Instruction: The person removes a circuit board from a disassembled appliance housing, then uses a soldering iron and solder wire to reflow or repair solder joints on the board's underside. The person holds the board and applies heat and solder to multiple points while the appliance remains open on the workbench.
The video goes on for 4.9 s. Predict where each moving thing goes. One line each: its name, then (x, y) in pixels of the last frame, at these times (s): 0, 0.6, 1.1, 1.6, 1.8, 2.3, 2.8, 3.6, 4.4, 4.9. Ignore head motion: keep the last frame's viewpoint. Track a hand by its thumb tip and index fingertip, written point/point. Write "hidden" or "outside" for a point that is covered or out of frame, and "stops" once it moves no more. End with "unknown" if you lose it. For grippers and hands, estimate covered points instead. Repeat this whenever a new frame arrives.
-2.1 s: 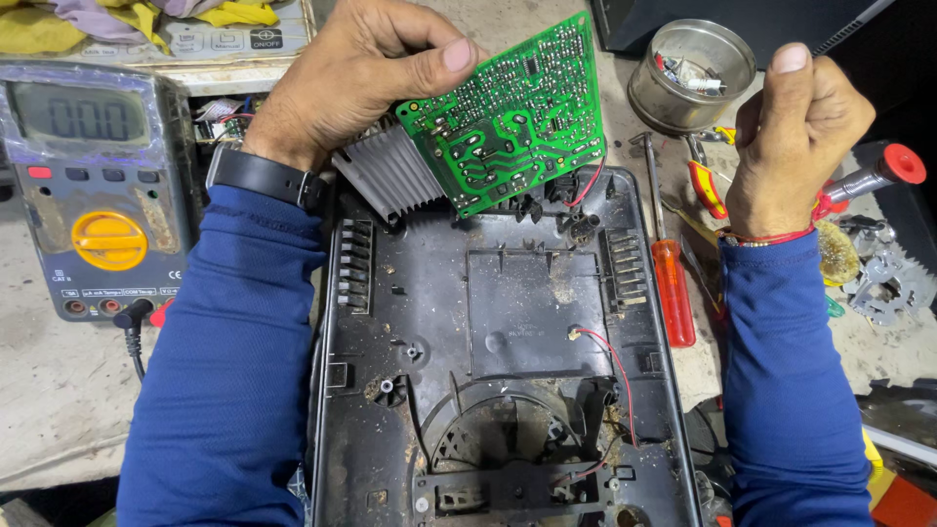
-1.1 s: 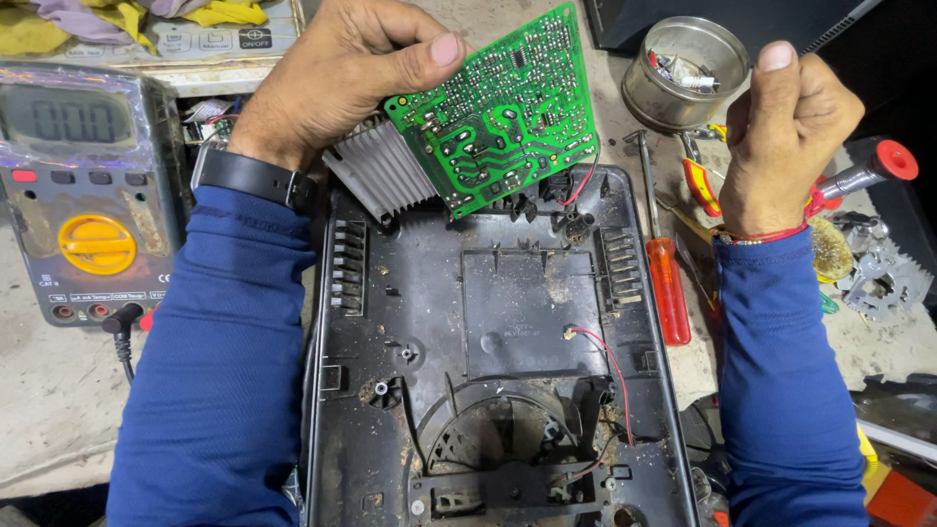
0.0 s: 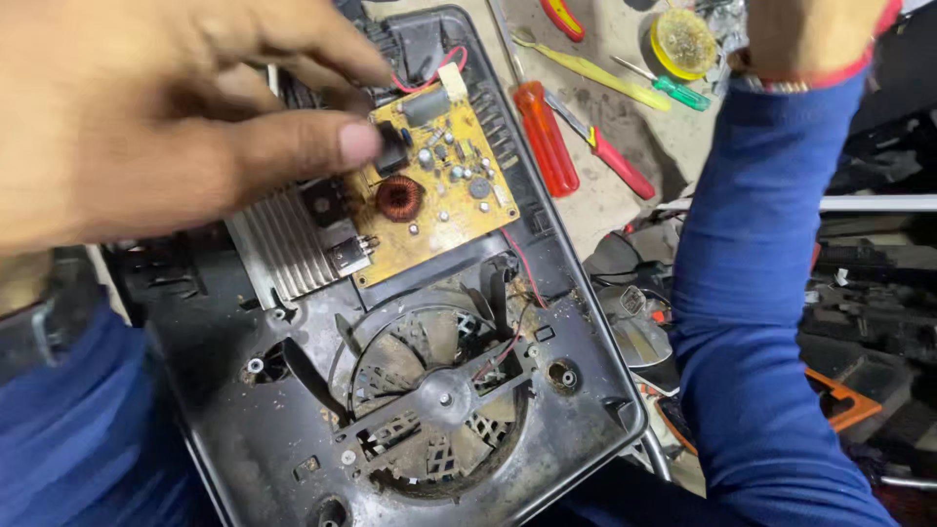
green and yellow circuit board with heatsink: (392, 198) (420, 178) (419, 142) (413, 146) stops
red-handled scalpel knife: (603, 149) (665, 189) (652, 129) (77, 112) (64, 111) (199, 87) (116, 108) (193, 98) (164, 108) (142, 109)
left hand: (402, 157)/(402, 81) (373, 266)/(330, 146) (366, 225)/(321, 108) (353, 199)/(346, 126) (342, 183)/(346, 129) (349, 188)/(343, 127) (353, 197)/(343, 133) (360, 210)/(344, 141) (354, 206)/(338, 141) (362, 219)/(343, 141)
right hand: outside/(775, 24) (710, 167)/(738, 168) (716, 113)/(734, 111) (483, 33)/(513, 31) (440, 46)/(473, 34) (436, 48)/(459, 33) (466, 44)/(491, 30) (451, 32)/(450, 42) (427, 25)/(431, 38) (427, 43)/(437, 43)

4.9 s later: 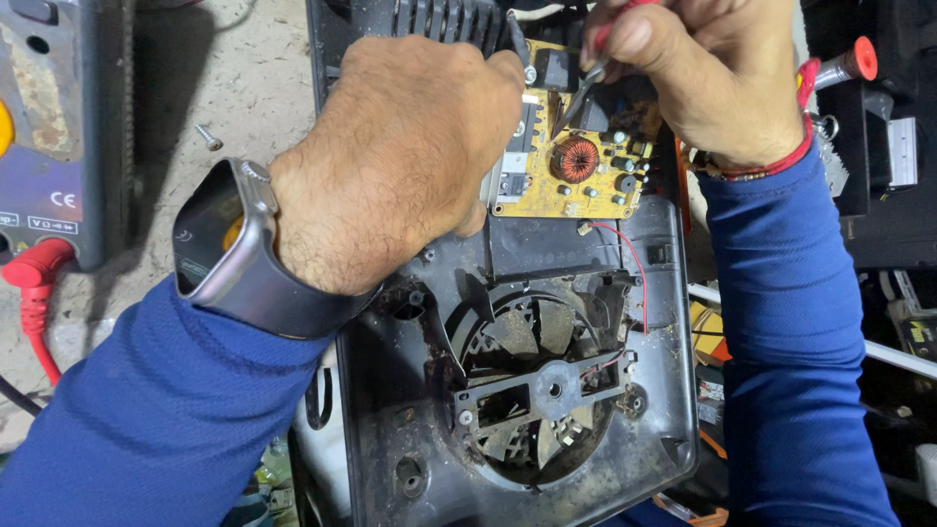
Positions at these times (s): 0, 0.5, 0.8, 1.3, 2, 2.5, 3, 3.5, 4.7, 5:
green and yellow circuit board with heatsink: (548, 135) (550, 129) (548, 131) (556, 129) (588, 157) (663, 57) outside outside outside outside
red-handled scalpel knife: (609, 38) (645, 25) (652, 47) (762, 44) (849, 144) (838, 154) (828, 173) (816, 179) (761, 157) (761, 159)
left hand: (466, 194)/(483, 107) (463, 194)/(481, 97) (459, 202)/(469, 101) (462, 180)/(498, 69) (539, 217)/(579, 140) (568, 71)/(609, 54) outside outside outside outside
right hand: (635, 39)/(619, 40) (644, 58)/(643, 43) (641, 62)/(654, 50) (793, 47)/(799, 19) (898, 136)/(844, 141) (867, 152)/(839, 146) (866, 168)/(833, 163) (866, 174)/(829, 171) (744, 125)/(766, 125) (743, 126)/(765, 124)

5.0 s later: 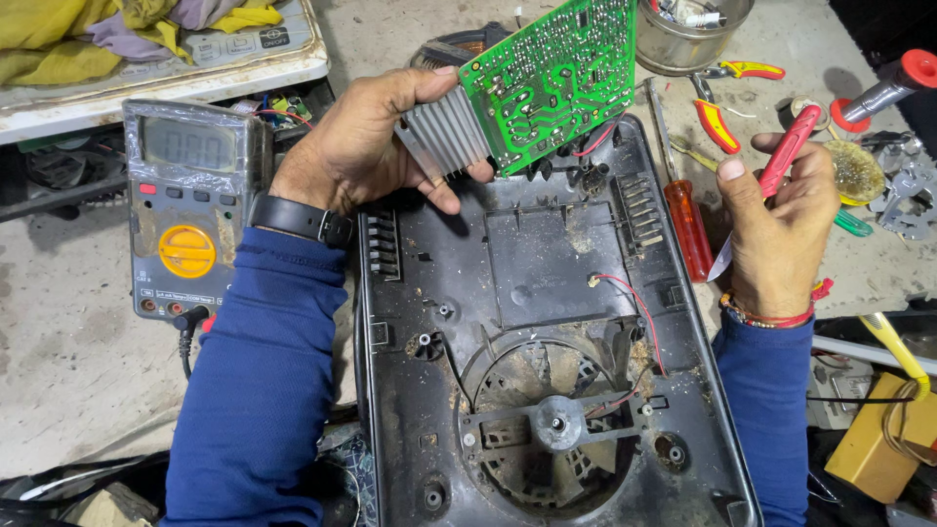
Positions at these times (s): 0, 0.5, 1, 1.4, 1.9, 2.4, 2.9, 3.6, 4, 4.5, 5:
green and yellow circuit board with heatsink: (533, 100) (536, 97) (539, 96) (546, 102) (533, 230) (525, 228) (517, 220) (576, 216) (544, 124) (527, 109) (528, 110)
red-handled scalpel knife: (767, 184) (774, 187) (766, 186) (773, 187) (779, 183) (791, 173) (811, 169) (794, 159) (782, 171) (784, 173) (787, 179)
left hand: (445, 69)/(495, 92) (449, 71)/(501, 88) (452, 73)/(498, 99) (465, 88)/(507, 102) (484, 283)/(530, 204) (485, 262)/(524, 206) (492, 244)/(515, 193) (516, 263)/(544, 201) (467, 118)/(515, 123) (442, 88)/(492, 115) (438, 83)/(489, 115)
right hand: (728, 163)/(762, 152) (733, 162)/(770, 150) (732, 167)/(773, 147) (740, 161)/(775, 149) (749, 167)/(785, 153) (760, 147)/(792, 141) (834, 141)/(818, 138) (799, 151)/(809, 141) (775, 162)/(800, 147) (778, 164)/(804, 148) (781, 166)/(811, 154)

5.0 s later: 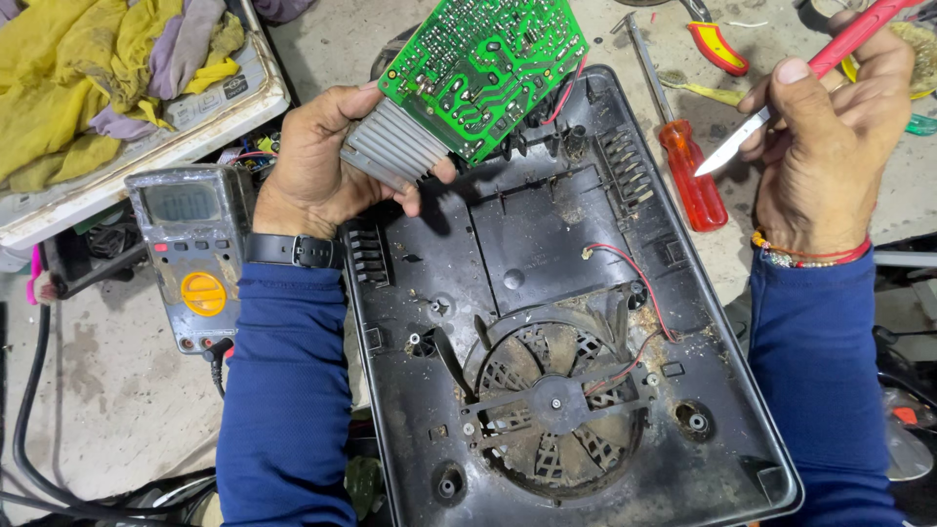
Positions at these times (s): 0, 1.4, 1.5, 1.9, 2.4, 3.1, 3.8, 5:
green and yellow circuit board with heatsink: (468, 85) (551, 167) (566, 189) (532, 195) (517, 198) (464, 89) (468, 99) (469, 210)
red-handled scalpel knife: (802, 82) (814, 83) (817, 82) (810, 64) (789, 65) (788, 69) (793, 76) (759, 36)
left hand: (364, 84)/(433, 101) (484, 223)/(525, 148) (510, 267)/(545, 170) (498, 290)/(493, 154) (495, 280)/(497, 174) (381, 98)/(455, 108) (389, 106)/(456, 113) (477, 251)/(439, 150)
right hand: (788, 69)/(830, 43) (806, 71)/(852, 36) (815, 67)/(857, 36) (799, 54)/outside (777, 57)/(818, 15) (771, 66)/(818, 31) (766, 71)/(824, 36) (750, 41)/(776, 1)

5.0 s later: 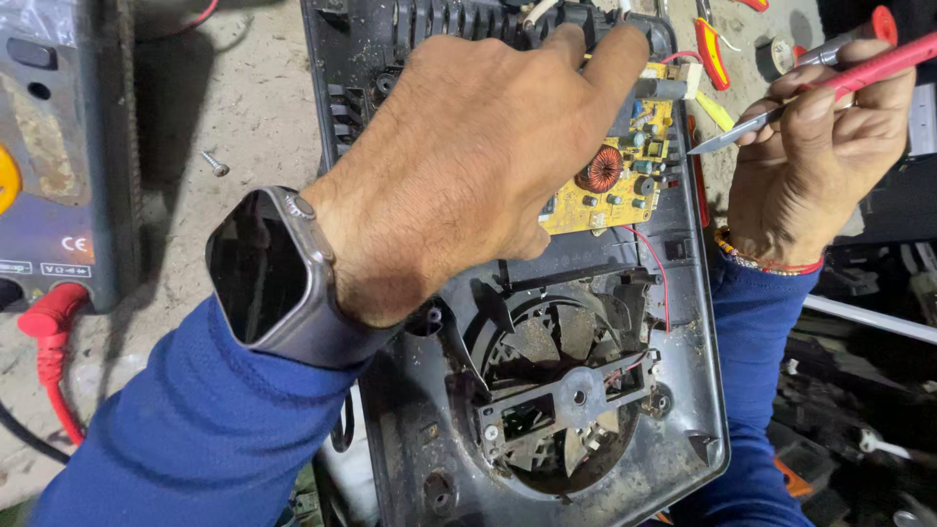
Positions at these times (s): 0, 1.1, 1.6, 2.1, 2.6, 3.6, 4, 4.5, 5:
green and yellow circuit board with heatsink: (578, 149) (574, 92) (548, 97) (552, 140) (566, 140) (583, 129) (586, 137) (587, 136) (590, 148)
red-handled scalpel knife: (827, 91) outside outside (667, 0) (673, 15) (677, 16) (678, 1) (676, 8) (789, 26)
left hand: (531, 201)/(611, 48) (604, 103)/(580, 110) (604, 83)/(580, 97) (505, 161)/(543, 104) (529, 213)/(567, 81) (559, 219)/(602, 84) (540, 213)/(585, 89) (550, 227)/(590, 92) (558, 243)/(582, 91)
right hand: (831, 93)/(847, 67) (658, 17)/outside outside (651, 46)/outside (641, 61)/outside (660, 56)/(695, 5) (666, 41)/(686, 11) (658, 48)/(682, 10) outside

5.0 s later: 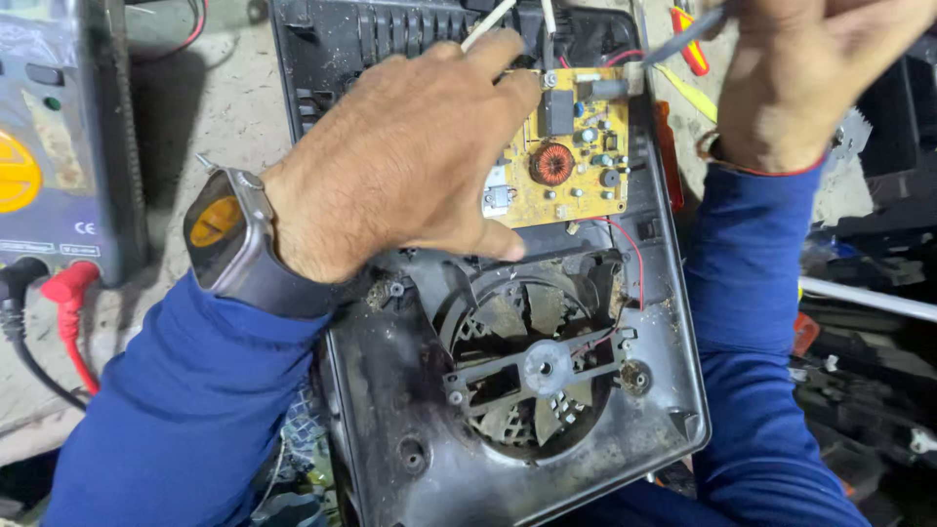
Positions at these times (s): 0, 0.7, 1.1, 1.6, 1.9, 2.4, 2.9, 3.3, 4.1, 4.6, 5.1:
green and yellow circuit board with heatsink: (533, 151) (573, 164) (579, 166) (580, 108) (604, 104) (541, 201) (536, 163) (523, 94) outside outside outside
red-handled scalpel knife: (717, 21) (716, 143) (716, 143) (716, 143) (716, 143) (716, 143) (716, 143) (716, 143) (716, 143) (716, 143) hidden
yellow soldering iron: hidden (876, 315) (876, 315) (876, 315) (876, 315) (793, 275) (867, 321) outside outside outside outside
left hand: (514, 240)/(518, 100) (533, 174)/(535, 161) (552, 170)/(560, 147) (570, 99)/(540, 107) (602, 7)/(595, 26) (486, 276)/(557, 155) (431, 240)/(501, 161) (513, 121)/(570, 35) outside outside outside
right hand: outside (813, 195)/(838, 176) (743, 295)/(761, 295) (767, 316)/(775, 311) (794, 297)/(747, 278) (786, 274)/(769, 257) (846, 302)/(832, 298) outside (921, 86)/(885, 96) outside/(905, 17) (796, 59)/(809, 32)

